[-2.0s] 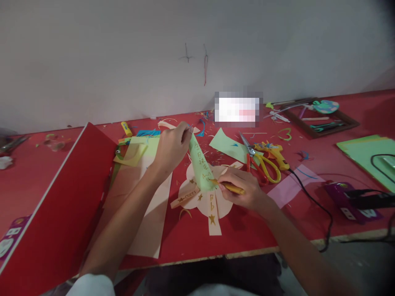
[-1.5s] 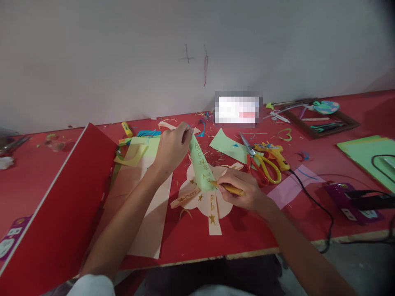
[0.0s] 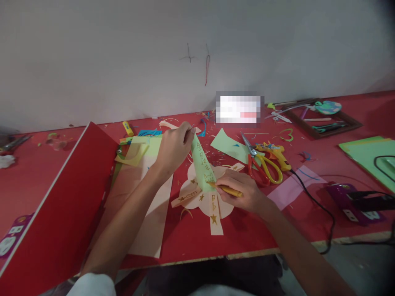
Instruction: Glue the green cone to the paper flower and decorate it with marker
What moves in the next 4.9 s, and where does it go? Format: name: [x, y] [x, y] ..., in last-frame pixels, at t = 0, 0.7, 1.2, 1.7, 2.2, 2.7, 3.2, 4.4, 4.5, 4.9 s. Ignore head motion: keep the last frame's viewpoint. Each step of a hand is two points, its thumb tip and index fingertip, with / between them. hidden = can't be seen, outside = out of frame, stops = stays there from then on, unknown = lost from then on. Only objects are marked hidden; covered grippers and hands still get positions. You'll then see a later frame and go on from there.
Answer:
yellow marker: [226, 189] [234, 184] [251, 180] [263, 170] [229, 172] [228, 173] [229, 175] [230, 176] [228, 178] [257, 169]
left hand: [193, 131]/[190, 139] [193, 130]/[190, 139] [198, 142]/[190, 144] [206, 140]/[192, 151] [202, 134]/[198, 142] [201, 133]/[197, 141] [199, 132]/[195, 139] [198, 131]/[195, 138] [198, 131]/[194, 139] [203, 135]/[190, 150]
right hand: [219, 188]/[216, 190] [224, 182]/[224, 186] [241, 176]/[239, 180] [255, 165]/[249, 167] [223, 173]/[217, 168] [222, 174]/[216, 170] [221, 174]/[216, 171] [222, 175]/[219, 176] [220, 177]/[217, 179] [252, 164]/[247, 166]

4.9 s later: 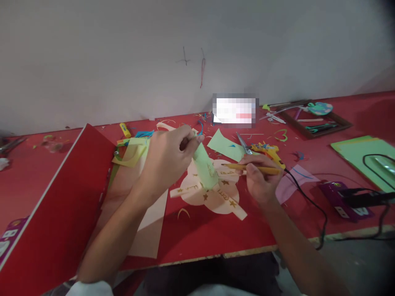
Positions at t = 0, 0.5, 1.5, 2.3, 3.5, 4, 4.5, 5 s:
green paper cone with peach flower base: [208, 179] [199, 183] [208, 190] stops
yellow marker: [251, 169] [246, 167] [235, 180] [234, 180] [234, 179] [233, 181] [235, 185] [232, 187]
left hand: [198, 137]/[186, 151] [199, 139]/[196, 148] [209, 142]/[205, 133] [210, 145]/[207, 145] [210, 145]/[206, 146] [210, 145]/[207, 146] [206, 142]/[203, 144] [207, 142]/[203, 145]
right hand: [247, 164]/[241, 166] [239, 163]/[235, 165] [226, 179]/[222, 179] [225, 178]/[223, 180] [227, 177]/[224, 179] [225, 178]/[223, 182] [225, 184]/[224, 190] [223, 185]/[224, 191]

